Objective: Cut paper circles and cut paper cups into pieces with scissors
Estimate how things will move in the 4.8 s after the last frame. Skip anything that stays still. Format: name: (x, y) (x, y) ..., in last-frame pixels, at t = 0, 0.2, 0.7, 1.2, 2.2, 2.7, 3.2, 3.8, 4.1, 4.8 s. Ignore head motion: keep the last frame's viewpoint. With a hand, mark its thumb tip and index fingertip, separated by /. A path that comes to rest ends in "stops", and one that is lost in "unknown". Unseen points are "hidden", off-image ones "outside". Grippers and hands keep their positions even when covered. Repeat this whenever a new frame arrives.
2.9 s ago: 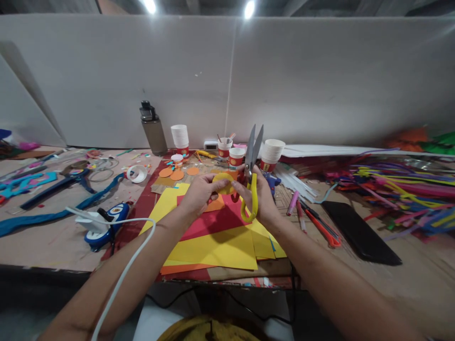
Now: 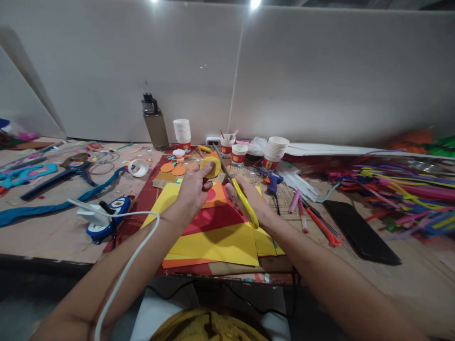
yellow paper circle: (210, 168) (210, 168) (211, 168) (213, 169) (212, 170) (214, 173) (210, 175) (208, 177) (208, 178) (212, 178)
left hand: (215, 162)/(209, 164) (215, 162)/(210, 164) (217, 164)/(212, 163) (219, 165)/(214, 163) (220, 169)/(217, 166) (220, 172)/(216, 172) (217, 175)/(215, 174) (214, 178)/(211, 177) (215, 180)/(212, 180) (218, 179)/(216, 179)
right hand: (223, 188)/(225, 189) (224, 187)/(226, 190) (227, 186)/(231, 191) (227, 186)/(235, 192) (229, 189)/(235, 193) (229, 190)/(234, 193) (229, 192)/(234, 195) (230, 197)/(234, 199) (230, 198)/(228, 196) (232, 196)/(233, 197)

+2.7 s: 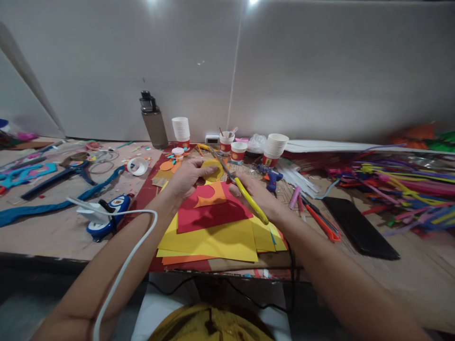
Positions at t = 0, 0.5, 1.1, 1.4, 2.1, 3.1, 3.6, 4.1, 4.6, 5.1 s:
yellow and red handled scissors: (240, 184) (240, 187) (239, 190) (238, 191) (238, 189) (240, 192) (253, 197) (245, 195) (240, 208) (240, 208)
yellow paper circle: (213, 170) (209, 172) (207, 174) (207, 175) (211, 175) (207, 178) (205, 181) (199, 172) (192, 169) (192, 169)
left hand: (219, 169)/(215, 169) (216, 172)/(214, 171) (213, 175)/(210, 174) (213, 177)/(211, 178) (217, 176)/(215, 176) (214, 181)/(211, 182) (211, 184)/(210, 182) (205, 173)/(199, 170) (198, 167)/(189, 168) (198, 166)/(192, 167)
right hand: (228, 187)/(233, 190) (228, 189)/(233, 192) (229, 193)/(233, 195) (229, 194)/(227, 193) (231, 193)/(232, 194) (229, 197)/(231, 197) (228, 198)/(227, 194) (240, 192)/(245, 187) (217, 198)/(222, 184) (214, 196)/(216, 187)

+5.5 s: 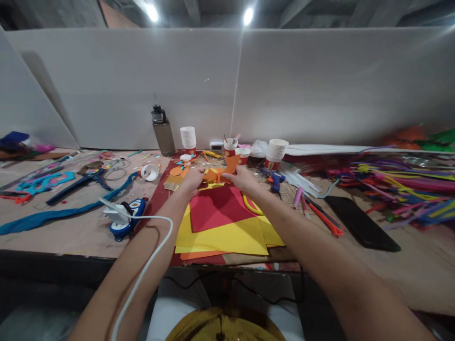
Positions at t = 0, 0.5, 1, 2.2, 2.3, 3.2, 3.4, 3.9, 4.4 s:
yellow and red handled scissors: (250, 203) (250, 203) (250, 203) (250, 203) (250, 203) (249, 195) (249, 195) (250, 194) (247, 187)
left hand: (215, 173)/(213, 173) (196, 167)/(195, 166) unknown
right hand: (222, 174)/(222, 172) (228, 171)/(228, 170) (228, 182)/(231, 181) (212, 260)/(211, 252) (216, 212)/(216, 214) (248, 195)/(252, 189) (250, 197)/(251, 190) (250, 197)/(250, 189) (248, 188)/(250, 182)

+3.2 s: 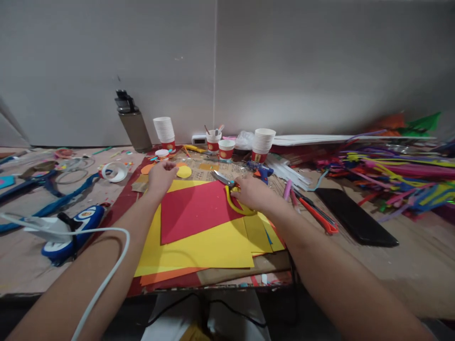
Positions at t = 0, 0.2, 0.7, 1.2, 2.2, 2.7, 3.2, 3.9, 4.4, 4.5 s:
yellow and red handled scissors: (232, 191) (232, 192) (233, 191) (228, 183) (231, 183) (229, 184) (235, 196) (238, 208) stops
red paper sheet: (199, 210) (199, 210) (201, 211) (201, 214) (194, 214) (181, 178) (192, 193) (207, 165) (201, 175) (202, 175)
right hand: (232, 192)/(236, 184) (234, 194)/(236, 185) (234, 194)/(235, 185) (231, 183)/(234, 177) (233, 181)/(236, 176) (233, 183)/(236, 177) (231, 177)/(231, 176) (237, 158)/(233, 157) (226, 170)/(226, 165) (227, 170)/(227, 166)

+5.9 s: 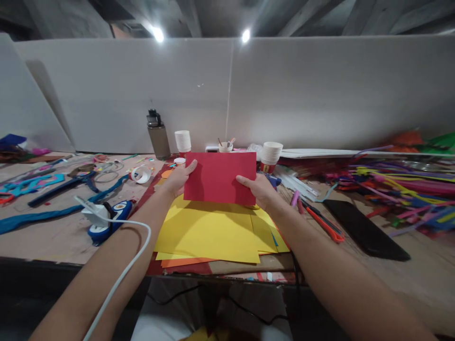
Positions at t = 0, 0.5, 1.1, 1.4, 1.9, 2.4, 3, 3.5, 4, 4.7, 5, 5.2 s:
yellow and red handled scissors: (248, 202) (248, 202) (248, 202) (248, 202) (248, 202) (248, 202) (248, 202) (238, 185) (236, 186) (224, 170) (222, 169) (221, 170)
red paper sheet: (220, 178) (223, 172) (217, 168) (217, 167) (219, 166) (219, 180) (215, 175) (211, 203) (214, 213) (221, 209) stops
stack of yellow and colored paper sheets: (215, 228) (215, 228) (215, 228) (215, 228) (215, 228) (215, 228) (215, 228) (215, 228) (215, 228) (204, 231) (205, 228) (206, 228)
left hand: (198, 160)/(203, 160) (205, 170)/(205, 163) (202, 169)/(202, 165) (196, 161)/(200, 161) (200, 164)/(200, 161) (201, 170)/(197, 171) (199, 168)/(200, 165) (202, 187)/(195, 185) (211, 200)/(206, 190) (214, 202)/(210, 191) stops
right hand: (236, 177)/(236, 172) (242, 167)/(240, 169) (248, 162)/(234, 169) (247, 163)/(233, 170) (239, 172)/(237, 170) (241, 176)/(242, 175) (233, 182)/(232, 177) (243, 186)/(244, 186) (249, 195)/(243, 189) (242, 178)/(237, 169) (234, 178)/(230, 171) (227, 174)/(228, 171)

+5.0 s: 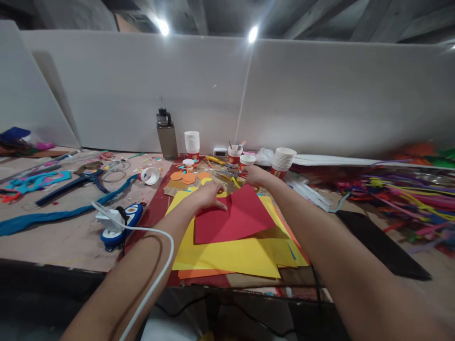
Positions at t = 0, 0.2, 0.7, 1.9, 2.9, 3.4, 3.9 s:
red paper sheet: (234, 216) (234, 217) (234, 225) (236, 230) (249, 189) (252, 192) (239, 224)
stack of yellow and colored paper sheets: (232, 245) (233, 245) (237, 254) (237, 266) (249, 214) (240, 226) (230, 249)
left hand: (226, 209)/(223, 193) (226, 209)/(223, 195) (229, 215)/(229, 194) (224, 217)/(224, 196) (208, 178)/(209, 165) (190, 170)/(199, 174) (197, 203)/(193, 199)
right hand: (245, 184)/(241, 176) (238, 179)/(239, 176) (233, 197)/(230, 186) (236, 214)/(232, 197) (255, 170)/(252, 166) (251, 172)/(246, 172) (233, 206)/(230, 184)

